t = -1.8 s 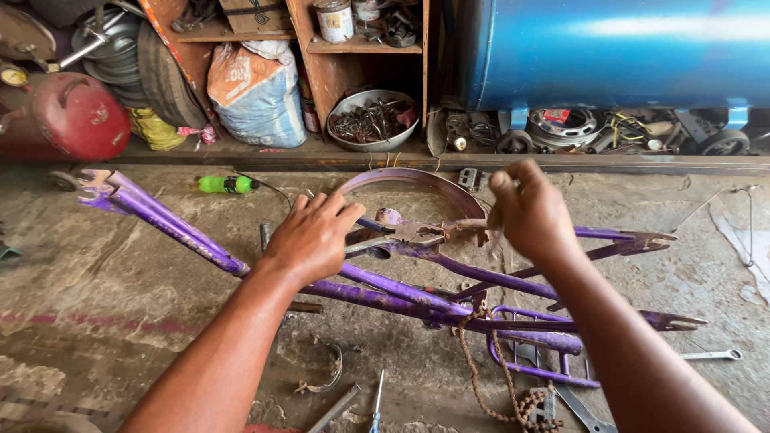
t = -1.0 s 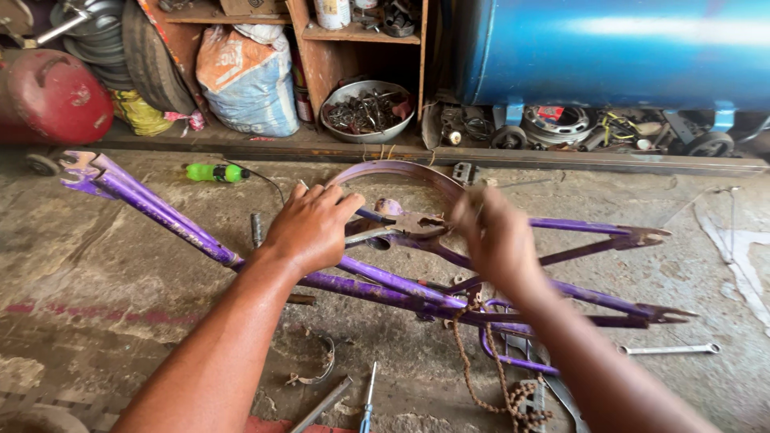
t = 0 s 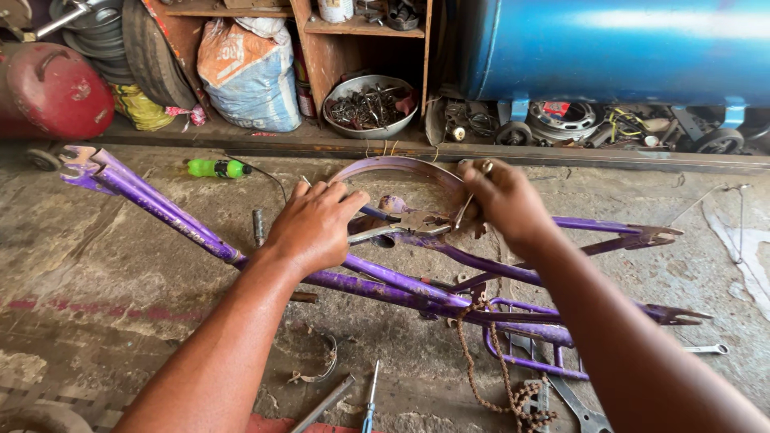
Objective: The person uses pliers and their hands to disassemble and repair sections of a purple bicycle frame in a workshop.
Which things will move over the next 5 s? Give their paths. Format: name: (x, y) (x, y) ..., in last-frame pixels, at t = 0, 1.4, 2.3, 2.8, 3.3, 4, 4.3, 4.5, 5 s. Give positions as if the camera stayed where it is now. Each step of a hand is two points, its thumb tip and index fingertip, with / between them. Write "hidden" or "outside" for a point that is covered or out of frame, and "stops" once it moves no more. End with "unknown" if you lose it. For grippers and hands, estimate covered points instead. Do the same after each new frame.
small metal wrench: (468, 201) hidden (470, 198) (460, 242) (480, 202) (471, 228) (476, 203) (469, 200) (450, 252)
right hand: (470, 175)/(464, 184) (503, 218)/(493, 208) (486, 167)/(479, 157) (469, 260)/(468, 264) (492, 178)/(489, 166) (492, 216)/(486, 210) (487, 173)/(477, 161) (467, 180)/(474, 157) (467, 262)/(452, 270)

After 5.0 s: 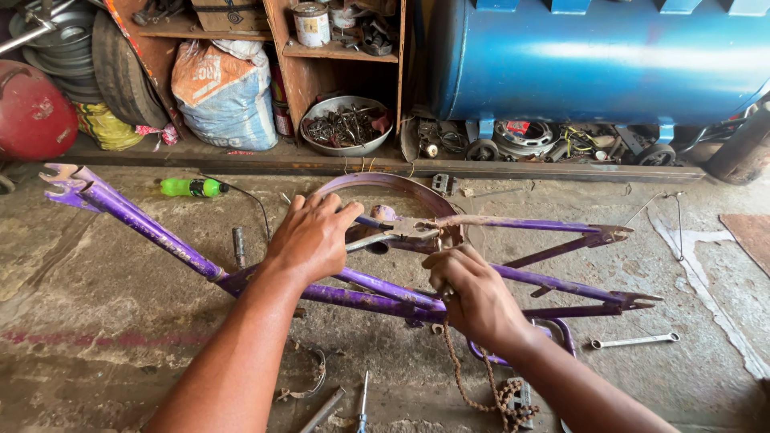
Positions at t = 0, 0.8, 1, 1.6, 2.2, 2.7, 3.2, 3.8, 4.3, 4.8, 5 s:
small metal wrench: (442, 253) (440, 250) (443, 239) (452, 211) (450, 231) (447, 230) (448, 229) (452, 216) (455, 206) (457, 218) (453, 246)
right hand: (457, 261)/(445, 270) (444, 274)/(433, 273) (480, 217)/(482, 195) (452, 196)/(454, 185) (446, 233)/(439, 229) (440, 237)/(441, 229) (443, 232)/(443, 227) (455, 202)/(464, 222) (450, 181)/(467, 217) (448, 204)/(452, 223) (448, 243)/(447, 241)

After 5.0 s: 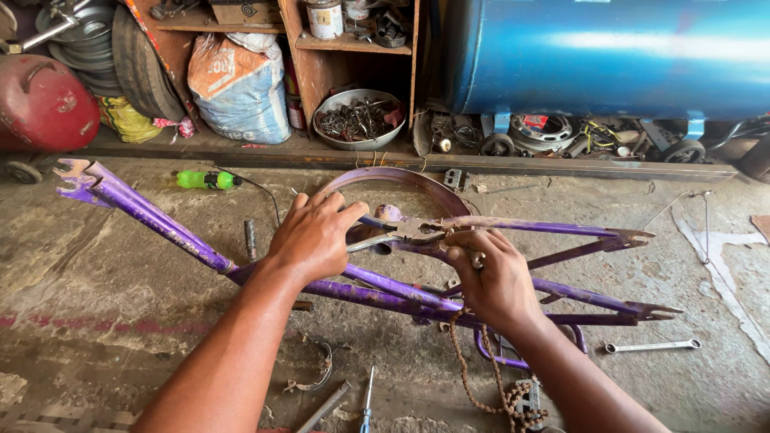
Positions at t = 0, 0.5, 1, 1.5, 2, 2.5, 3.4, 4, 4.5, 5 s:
small metal wrench: (461, 249) (469, 207) (454, 248) (472, 212) (457, 251) (472, 222) (459, 251) (508, 243) (466, 236) (489, 210)
right hand: (456, 245)/(455, 242) (470, 179)/(461, 212) (459, 254)/(454, 260) (482, 190)/(465, 215) (453, 272)/(458, 269) (480, 205)/(467, 224) (452, 260)/(457, 262) (491, 228)/(486, 235) (456, 237)/(449, 226) (487, 181)/(485, 215)

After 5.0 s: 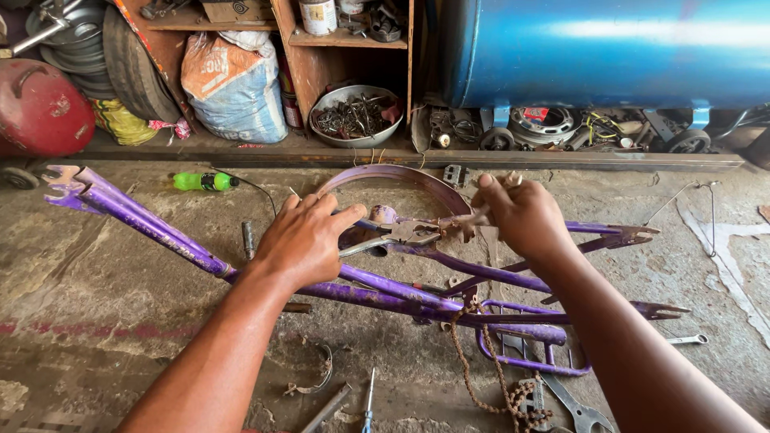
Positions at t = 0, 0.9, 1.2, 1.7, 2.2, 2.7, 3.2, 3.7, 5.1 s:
small metal wrench: (485, 209) (492, 233) (464, 209) (456, 207) (464, 260) (465, 204) (459, 227) (470, 206) (462, 202)
right hand: (483, 181)/(482, 214) (475, 222)/(471, 236) (469, 181)/(457, 212) (450, 186)/(447, 213) (458, 262)/(459, 263) (472, 174)/(459, 199) (443, 223)/(449, 232) (476, 178)/(464, 206) (463, 173)/(456, 203)

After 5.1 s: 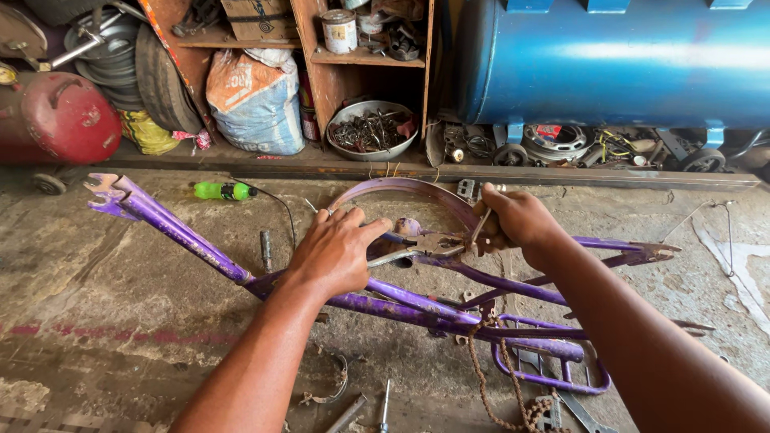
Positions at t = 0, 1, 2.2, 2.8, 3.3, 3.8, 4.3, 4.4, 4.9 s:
small metal wrench: (485, 216) (487, 217) (477, 237) (474, 238) (474, 238) (478, 239) (484, 214) (483, 212) (472, 256)
right hand: (486, 187)/(478, 217) (491, 185)/(480, 219) (469, 246)/(465, 252) (467, 244)/(464, 257) (467, 244)/(463, 255) (474, 232)/(472, 247) (483, 179)/(488, 212) (479, 176)/(486, 210) (459, 284)/(470, 283)

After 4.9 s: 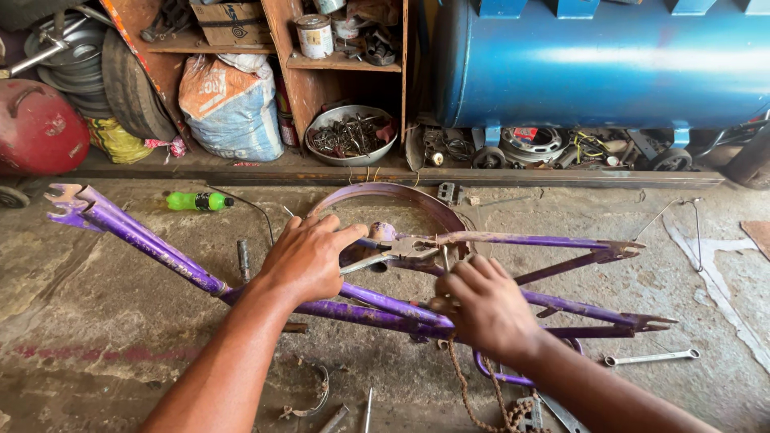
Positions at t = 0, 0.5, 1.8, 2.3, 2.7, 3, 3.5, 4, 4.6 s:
metal pliers with a blue handle: (385, 250) (384, 256) (385, 253) (385, 253) (382, 253) (382, 254) (371, 238) (394, 227) (405, 229)
small metal wrench: (446, 262) (459, 223) (446, 240) (446, 240) (447, 241) (452, 237) (470, 206) (500, 203) (509, 203)
left hand: (323, 269)/(362, 228) (317, 271)/(358, 232) (323, 271)/(361, 229) (319, 271)/(360, 231) (323, 273)/(357, 227) (326, 277)/(357, 226) (328, 261)/(339, 214) (352, 263)/(358, 197) (374, 251)/(369, 202)
right hand: (434, 291)/(445, 290) (459, 188)/(451, 222) (441, 239)/(445, 266) (441, 247)/(439, 262) (441, 250)/(439, 261) (440, 255)/(435, 249) (451, 223)/(444, 220) (479, 213)/(476, 216) (486, 200)/(497, 236)

